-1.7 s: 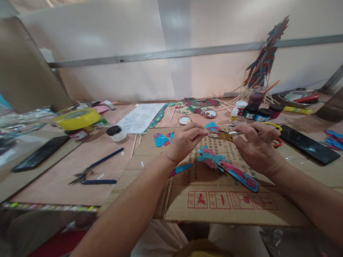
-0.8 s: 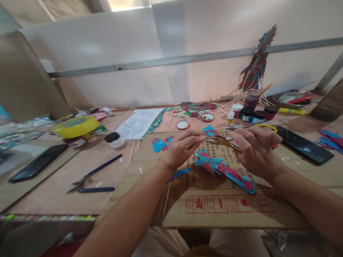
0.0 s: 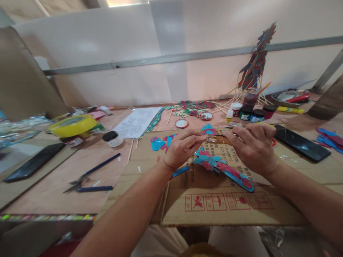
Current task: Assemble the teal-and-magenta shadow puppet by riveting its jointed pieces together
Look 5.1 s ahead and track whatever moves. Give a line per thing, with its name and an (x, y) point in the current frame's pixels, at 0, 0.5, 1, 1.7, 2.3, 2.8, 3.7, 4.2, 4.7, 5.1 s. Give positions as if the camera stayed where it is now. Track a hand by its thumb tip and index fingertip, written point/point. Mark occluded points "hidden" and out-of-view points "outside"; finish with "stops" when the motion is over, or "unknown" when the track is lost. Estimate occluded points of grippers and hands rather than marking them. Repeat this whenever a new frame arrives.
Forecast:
metal hole punch pliers: (221, 139) (220, 143) (221, 149) (221, 144) (223, 146) (225, 142) (226, 136) (225, 136) (223, 140) (220, 137)
small teal puppet hand piece: (206, 138) (207, 144) (207, 147) (207, 143) (209, 145) (199, 131) (197, 129) (202, 132) (208, 139) (209, 139)
left hand: (204, 142)/(207, 141) (205, 144)/(208, 145) (206, 148)/(207, 150) (204, 146)/(206, 147) (209, 147)/(209, 149) (201, 134)/(197, 133) (199, 132)/(196, 129) (204, 135)/(200, 134) (211, 142)/(205, 141) (211, 142)/(205, 141)
right hand: (232, 139)/(224, 135) (228, 139)/(225, 139) (228, 143)/(227, 147) (228, 144)/(222, 140) (233, 143)/(223, 132) (228, 146)/(228, 139) (232, 142)/(224, 140) (233, 142)/(222, 133) (230, 141)/(228, 138) (225, 141)/(222, 139)

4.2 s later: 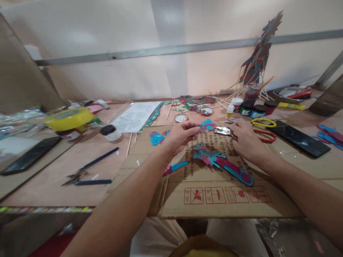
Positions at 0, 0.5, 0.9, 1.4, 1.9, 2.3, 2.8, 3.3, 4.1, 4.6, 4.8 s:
metal hole punch pliers: (225, 131) (223, 135) (220, 132) (221, 130) (220, 130) (220, 130) (220, 131) (219, 132) (220, 136) stops
small teal puppet hand piece: (202, 126) (208, 133) (209, 133) (210, 135) (204, 131) (204, 131) (204, 132) (204, 132) (204, 135) (204, 137) (205, 138)
left hand: (204, 129)/(200, 128) (211, 136)/(205, 136) (211, 136)/(206, 135) (210, 139)/(207, 139) (203, 131)/(201, 131) (203, 133)/(204, 132) (204, 134)/(204, 134) (200, 133)/(202, 134) (202, 138)/(202, 140) (202, 140)/(203, 142) (202, 141)/(203, 143)
right hand: (233, 137)/(222, 129) (230, 136)/(228, 133) (226, 136)/(222, 134) (229, 134)/(222, 134) (231, 133)/(223, 132) (231, 133)/(225, 132) (232, 133)/(226, 133) (232, 134)/(225, 135) (231, 137)/(228, 140) (234, 136)/(229, 139) (234, 136)/(223, 132)

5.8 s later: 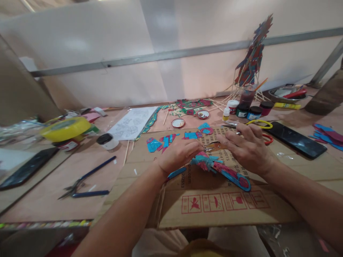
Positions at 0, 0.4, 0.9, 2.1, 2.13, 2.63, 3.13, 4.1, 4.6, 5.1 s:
metal hole punch pliers: (215, 146) (215, 149) (214, 154) (215, 146) (215, 146) (216, 144) (223, 145) (224, 143) (219, 143) (220, 149)
small teal puppet hand piece: (203, 148) (203, 150) (204, 153) (204, 145) (204, 145) (205, 142) (193, 129) (141, 114) (131, 115) (143, 118)
left hand: (200, 151)/(200, 154) (200, 152)/(201, 156) (205, 159)/(203, 154) (203, 146)/(206, 149) (203, 146)/(206, 149) (204, 143)/(204, 144) (194, 130)/(191, 128) (142, 111)/(138, 116) (134, 112)/(131, 117) (145, 116)/(142, 119)
right hand: (227, 141)/(218, 139) (223, 143)/(220, 143) (224, 146)/(223, 150) (226, 141)/(217, 130) (226, 141)/(217, 130) (225, 143)/(216, 127) (223, 149)/(225, 145) (221, 146)/(220, 142) (217, 142)/(214, 140) (195, 120)/(192, 122)

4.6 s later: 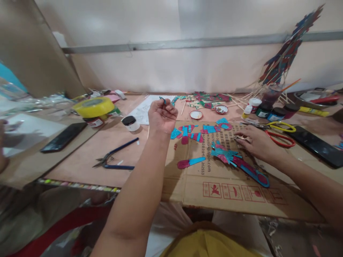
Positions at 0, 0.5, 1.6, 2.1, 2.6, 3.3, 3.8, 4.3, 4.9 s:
metal hole punch pliers: (243, 138) (245, 144) (245, 144) (245, 144) (245, 144) (245, 144) (249, 144) (240, 139) (227, 132)
small teal puppet hand piece: (163, 101) (173, 105) (200, 148) (198, 151) stops
teal-and-magenta puppet forearm piece: (196, 137) (196, 137) (196, 137) (196, 137) (197, 137) (196, 121) (190, 124) (196, 124) (201, 127)
left hand: (165, 99)/(162, 103) (174, 104)/(171, 106) (199, 152)/(199, 156) (196, 147)/(195, 152) (194, 142)/(197, 137) (201, 127)/(197, 124) (195, 125)/(194, 126) (201, 127)/(200, 128) (206, 131)/(205, 130)
right hand: (236, 138)/(232, 136) (217, 114)/(213, 116) (238, 143)/(234, 145) (237, 144)/(233, 147) (236, 144)/(233, 149) (235, 146)/(232, 150) (246, 149)/(247, 139) unknown

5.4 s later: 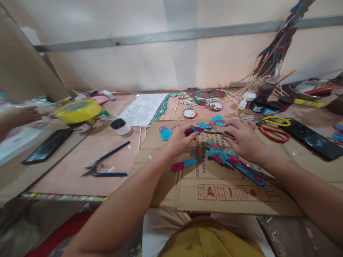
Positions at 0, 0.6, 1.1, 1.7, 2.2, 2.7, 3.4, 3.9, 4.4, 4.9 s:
metal hole punch pliers: (219, 131) (218, 132) (216, 134) (220, 136) (221, 137) (222, 138) (221, 138) (221, 143) (219, 142) (219, 142)
teal-and-magenta puppet forearm piece: (195, 130) (196, 129) (196, 134) (199, 139) (200, 140) (200, 139) (201, 139) (202, 141) (201, 140) (198, 139)
left hand: (200, 134)/(201, 133) (200, 134)/(201, 134) (199, 137)/(202, 138) (197, 136)/(204, 140) (198, 138)/(205, 140) (200, 139)/(205, 139) (201, 139)/(205, 138) (203, 142)/(207, 142) (204, 146)/(208, 143) (207, 142)/(207, 144)
right hand: (225, 137)/(219, 135) (226, 137)/(222, 135) (226, 138)/(222, 137) (228, 139)/(227, 140) (229, 139)/(228, 141) (228, 137)/(228, 138) (225, 138)/(222, 133) (228, 140)/(226, 141) (228, 141)/(224, 141) (232, 140)/(223, 129)

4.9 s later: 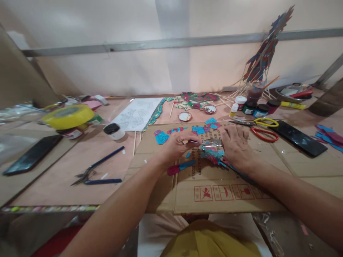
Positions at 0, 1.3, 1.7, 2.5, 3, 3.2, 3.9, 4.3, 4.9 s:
metal hole punch pliers: (213, 143) (234, 146) stops
small teal puppet hand piece: (188, 155) (188, 155) (188, 155) (188, 155) (188, 155) (188, 155) (192, 143) (195, 137) (193, 132)
teal-and-magenta puppet forearm piece: (193, 141) (183, 125) (180, 125) (179, 124) (185, 132) (183, 132) (180, 131) (185, 132) (180, 128)
left hand: (201, 144)/(202, 145) (188, 127)/(187, 127) (187, 127)/(185, 127) (186, 126)/(184, 126) (191, 135)/(188, 135) (191, 140)/(187, 141) (189, 137)/(182, 139) (195, 140)/(193, 138) (193, 131)/(188, 129)
right hand: (225, 141)/(217, 131) (226, 118)/(223, 121) (214, 107)/(213, 108) (210, 106)/(210, 107) (209, 115)/(210, 114) (203, 129)/(203, 129) (193, 154)/(190, 158) (199, 140)/(197, 143) (196, 133)/(199, 134)

